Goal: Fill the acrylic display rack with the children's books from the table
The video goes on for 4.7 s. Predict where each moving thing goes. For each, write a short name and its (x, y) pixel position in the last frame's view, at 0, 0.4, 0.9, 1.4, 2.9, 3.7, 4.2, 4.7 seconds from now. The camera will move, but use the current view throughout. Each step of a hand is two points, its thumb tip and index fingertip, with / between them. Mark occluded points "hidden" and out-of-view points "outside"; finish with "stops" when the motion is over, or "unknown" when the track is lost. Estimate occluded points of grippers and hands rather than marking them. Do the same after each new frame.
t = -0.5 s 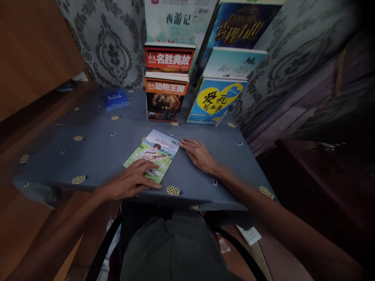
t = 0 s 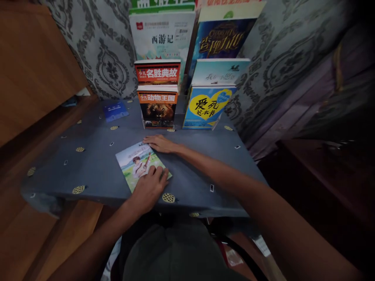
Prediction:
paperback with boy playing guitar on cover: (142, 166) (140, 169) (140, 170) (140, 170) (140, 171) (142, 172) (148, 177) (154, 176)
left hand: (165, 180)/(167, 169) (150, 157)/(153, 153) (145, 156)/(146, 149) (144, 156)/(147, 149) (131, 148)/(134, 143) (125, 148)/(128, 145) (125, 153)/(126, 154) (139, 151)/(135, 151)
right hand: (149, 144)/(141, 143) (149, 147)/(142, 143) (170, 187)/(166, 171) (157, 204)/(151, 184) (152, 168)/(147, 160) (135, 149)/(130, 144) (145, 151)/(143, 147) (155, 156)/(154, 148)

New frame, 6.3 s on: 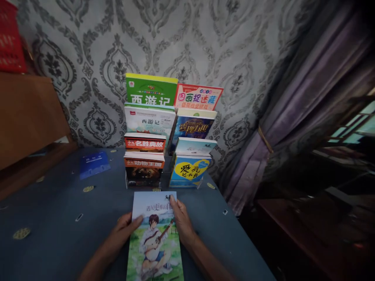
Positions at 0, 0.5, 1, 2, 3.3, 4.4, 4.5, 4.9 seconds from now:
paperback with boy playing guitar on cover: (155, 237) (148, 242) (147, 243) (158, 146) (162, 110) (155, 118) stops
left hand: (144, 216)/(148, 216) (137, 216)/(140, 217) (138, 217)/(139, 217) (156, 137)/(150, 131) (158, 95)/(154, 92) (153, 106)/(149, 104) (152, 108)/(148, 105) (150, 112)/(147, 106)
right hand: (170, 196)/(162, 203) (190, 155)/(191, 146) (177, 142)/(185, 143) (187, 133)/(187, 144) (197, 130)/(191, 133) (178, 121)/(174, 118) (175, 119)/(172, 116) (173, 119)/(172, 114)

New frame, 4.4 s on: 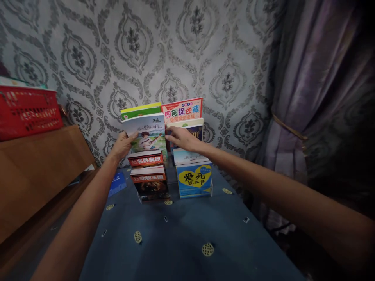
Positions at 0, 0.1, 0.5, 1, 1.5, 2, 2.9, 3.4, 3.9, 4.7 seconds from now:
left hand: (140, 132)/(140, 130) (140, 134)/(140, 131) (140, 136)/(140, 131) (139, 136)/(140, 134) (139, 135)/(138, 132) (142, 136)/(141, 134) (143, 149)/(139, 151) (142, 148)/(136, 153) (138, 147)/(133, 154) (135, 144)/(132, 151)
right hand: (166, 138)/(164, 135) (163, 136)/(162, 134) (163, 136)/(162, 132) (163, 136)/(162, 133) (161, 145)/(160, 149) (163, 151)/(159, 153) (161, 139)/(162, 140) (162, 145)/(163, 148) (159, 146)/(158, 148) (158, 149)/(157, 152)

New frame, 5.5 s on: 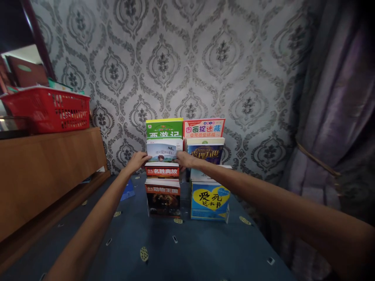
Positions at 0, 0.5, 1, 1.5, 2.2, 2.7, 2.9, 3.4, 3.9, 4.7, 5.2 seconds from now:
dark blue booklet with white lettering: (128, 190) (128, 190) (128, 190) (128, 190) (128, 190) (128, 190) (128, 190) (128, 190) (128, 190) (119, 190) (122, 188)
left hand: (151, 157)/(145, 164) (151, 159)/(147, 165) (146, 152)/(145, 153) (154, 137)/(157, 133) (139, 177)/(140, 170) (144, 174)/(145, 166) (146, 171)/(147, 164) (146, 173)/(149, 164) (126, 186)/(126, 181) (122, 204)/(122, 200) (120, 199)/(123, 203)
right hand: (174, 162)/(174, 166) (172, 162)/(174, 165) (177, 156)/(179, 161) (182, 161)/(180, 167) (186, 210)/(181, 195) (179, 189)/(182, 170) (174, 177)/(179, 161) (172, 176)/(178, 161) (173, 189)/(178, 172) (151, 267)/(143, 252) (151, 268)/(145, 253)

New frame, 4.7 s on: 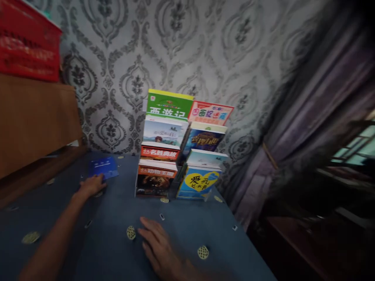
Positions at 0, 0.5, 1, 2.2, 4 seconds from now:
dark blue booklet with white lettering: (103, 168) (108, 166) (120, 196) (140, 258) (162, 270)
left hand: (106, 182)/(105, 179) (105, 177)/(108, 182) (108, 220)/(113, 220) (135, 224)/(136, 209) (135, 264)/(130, 243)
right hand: (145, 245)/(137, 231) (145, 245)/(138, 231) (144, 251)/(141, 227) (155, 252)/(149, 233) (163, 253)/(164, 214)

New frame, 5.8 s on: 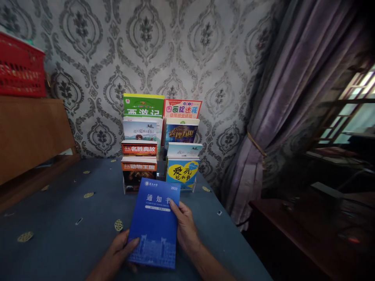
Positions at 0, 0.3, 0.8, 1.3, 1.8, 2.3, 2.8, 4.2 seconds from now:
dark blue booklet with white lettering: (156, 222) (147, 246) (141, 249) (147, 243) (148, 236) (145, 243) (171, 223) (184, 122)
left hand: (141, 236)/(145, 241) (131, 232)/(134, 231) (130, 236)/(128, 238) (131, 234)/(130, 234) (152, 223)/(147, 223) (134, 235)/(124, 238) (153, 208)/(147, 218) (173, 161)/(168, 148)
right hand: (169, 200)/(164, 201) (179, 208)/(177, 199) (146, 240)/(149, 216) (157, 233)/(158, 212) (157, 234)/(158, 213) (166, 222)/(166, 210) (192, 217)/(189, 219) unknown

